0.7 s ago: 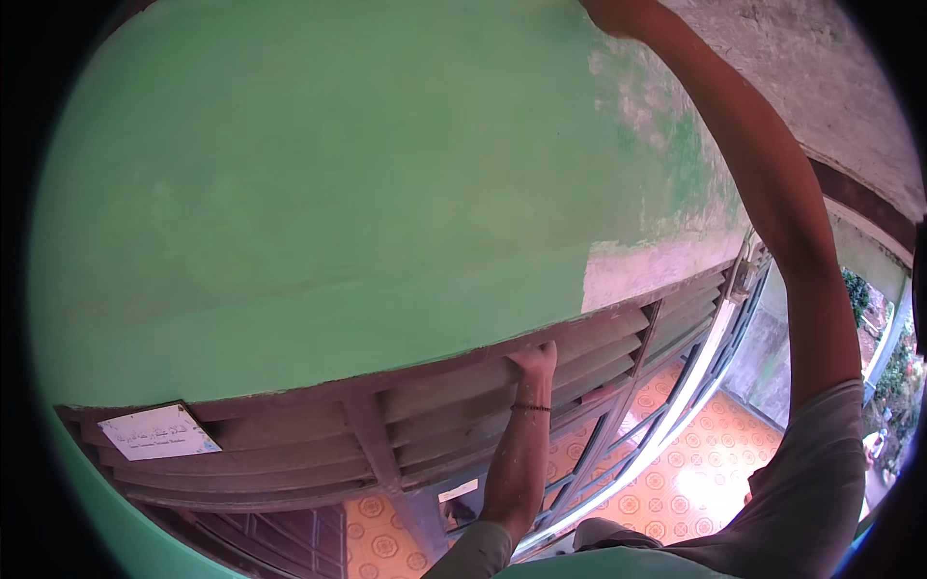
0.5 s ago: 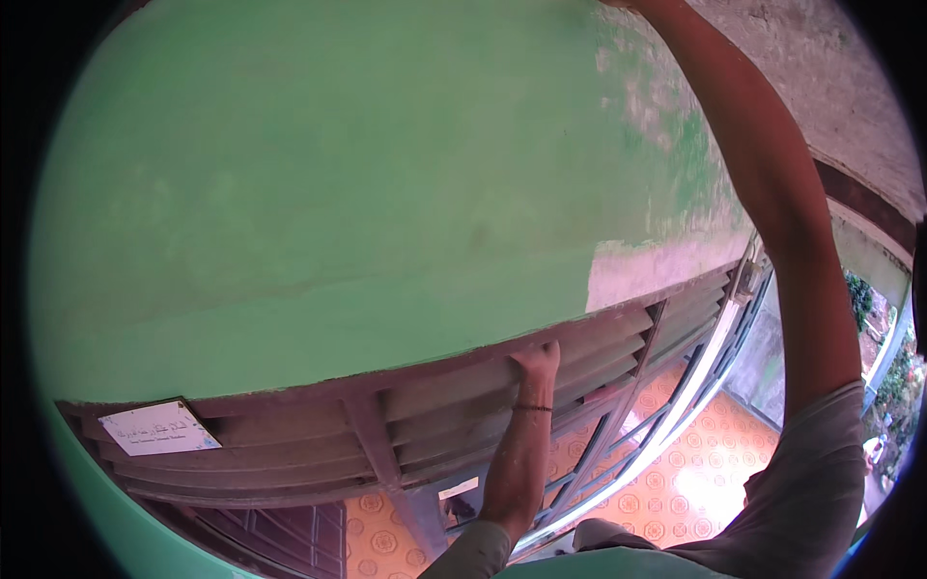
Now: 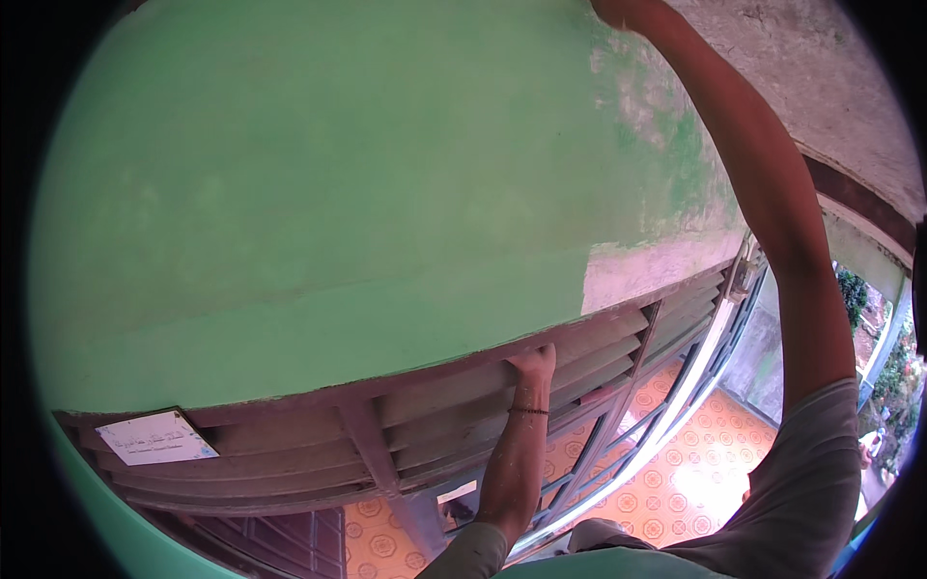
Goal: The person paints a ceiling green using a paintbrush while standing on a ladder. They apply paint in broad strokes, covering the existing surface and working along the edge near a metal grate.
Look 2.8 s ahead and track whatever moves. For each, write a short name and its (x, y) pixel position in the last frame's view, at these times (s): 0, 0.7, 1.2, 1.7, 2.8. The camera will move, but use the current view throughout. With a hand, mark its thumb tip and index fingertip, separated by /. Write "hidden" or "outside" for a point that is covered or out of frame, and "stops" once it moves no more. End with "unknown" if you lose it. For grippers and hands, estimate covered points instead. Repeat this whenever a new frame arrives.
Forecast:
paintbrush: hidden hidden hidden outside (622, 374)
left hand: (545, 322)/(523, 303) (532, 340)/(511, 321) (513, 333)/(501, 312) (513, 333)/(496, 311) (518, 326)/(497, 308)
right hand: outside outside outside outside (627, 387)/(601, 359)

